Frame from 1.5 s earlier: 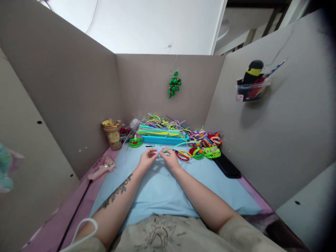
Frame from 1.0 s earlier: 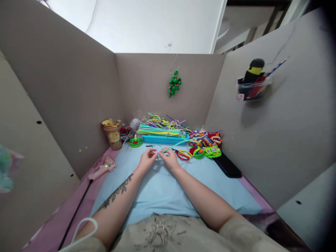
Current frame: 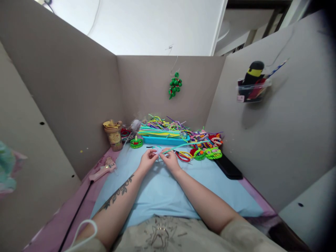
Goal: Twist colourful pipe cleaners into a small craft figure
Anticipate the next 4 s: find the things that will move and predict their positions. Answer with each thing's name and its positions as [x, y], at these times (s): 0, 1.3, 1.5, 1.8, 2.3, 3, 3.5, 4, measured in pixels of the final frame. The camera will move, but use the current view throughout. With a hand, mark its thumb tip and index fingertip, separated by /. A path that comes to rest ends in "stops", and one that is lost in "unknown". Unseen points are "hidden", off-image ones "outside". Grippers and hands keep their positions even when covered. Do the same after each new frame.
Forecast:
turquoise pipe cleaner: [170, 150] [168, 149] [169, 149] [170, 151] [170, 150] [169, 153] [169, 158] [170, 155]

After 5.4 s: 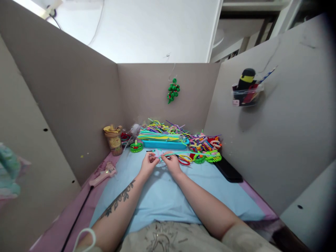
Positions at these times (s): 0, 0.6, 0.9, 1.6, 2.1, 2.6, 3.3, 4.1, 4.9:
turquoise pipe cleaner: [169, 155] [169, 153] [168, 152] [166, 150] [167, 153] [168, 154] [167, 152] [163, 148] [167, 152]
left hand: [160, 159]/[155, 156] [160, 159]/[155, 156] [160, 159]/[155, 155] [157, 157]/[151, 154] [158, 158]/[151, 155] [159, 159]/[152, 155] [160, 159]/[153, 153] [154, 155]/[150, 154] [157, 159]/[154, 155]
right hand: [162, 156]/[162, 157] [161, 156]/[162, 160] [161, 156]/[162, 160] [158, 160]/[157, 160] [158, 161]/[157, 162] [160, 157]/[160, 159] [161, 157]/[162, 161] [172, 153]/[170, 148] [176, 150]/[176, 145]

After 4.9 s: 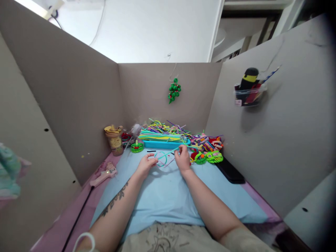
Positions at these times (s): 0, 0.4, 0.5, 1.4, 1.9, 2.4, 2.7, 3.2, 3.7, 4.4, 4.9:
left hand: [158, 159]/[155, 155] [156, 157]/[153, 154] [156, 157]/[152, 154] [157, 157]/[151, 155] [154, 156]/[148, 155] [160, 160]/[154, 157] stops
right hand: [177, 151]/[177, 145] [179, 150]/[177, 147] [180, 150]/[177, 147] [174, 148]/[174, 149] [176, 147]/[176, 148] [173, 149]/[173, 150] [165, 156]/[165, 155] [163, 157]/[163, 159] [158, 163]/[162, 158] [163, 154]/[164, 156] [165, 156]/[166, 160]

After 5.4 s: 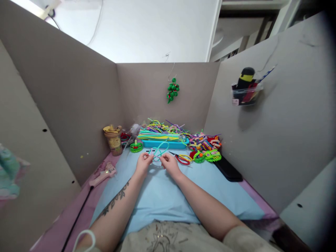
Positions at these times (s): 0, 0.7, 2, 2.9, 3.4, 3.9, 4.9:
right hand: [160, 158]/[160, 159] [169, 150]/[170, 152] [155, 163]/[152, 162] [149, 174]/[148, 176] [164, 155]/[164, 153] [165, 154]/[164, 154] [156, 163]/[153, 161]

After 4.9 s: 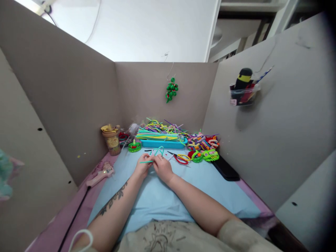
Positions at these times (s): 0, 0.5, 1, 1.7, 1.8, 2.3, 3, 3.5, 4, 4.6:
turquoise pipe cleaner: [157, 154] [153, 160] [157, 160] [157, 161] [156, 161] [153, 162] [158, 161] [160, 159] stops
right hand: [155, 162]/[152, 161] [151, 174]/[145, 176] [160, 157]/[158, 156] [159, 157]/[157, 156] [158, 157]/[157, 156] [157, 158]/[155, 155] [164, 153]/[162, 153] [161, 155]/[160, 158] [160, 157]/[158, 155] [159, 158]/[157, 154]

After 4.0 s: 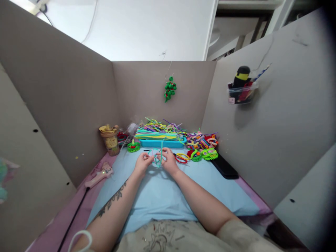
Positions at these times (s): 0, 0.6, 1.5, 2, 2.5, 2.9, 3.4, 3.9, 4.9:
turquoise pipe cleaner: [159, 157] [159, 158] [159, 157] [156, 156] [159, 157] [159, 157] [157, 159] [157, 157] [153, 152]
left hand: [154, 157]/[149, 157] [154, 157]/[150, 155] [154, 157]/[149, 154] [155, 158]/[149, 155] [155, 157]/[149, 154] [155, 157]/[149, 155] [155, 159]/[149, 155] [153, 157]/[147, 155] [149, 154]/[143, 153]
right hand: [159, 157]/[156, 155] [157, 157]/[156, 154] [158, 158]/[154, 155] [159, 158]/[156, 158] [158, 157]/[156, 156] [158, 157]/[156, 157] [158, 157]/[156, 160] [161, 153]/[156, 155] [166, 150]/[158, 147]

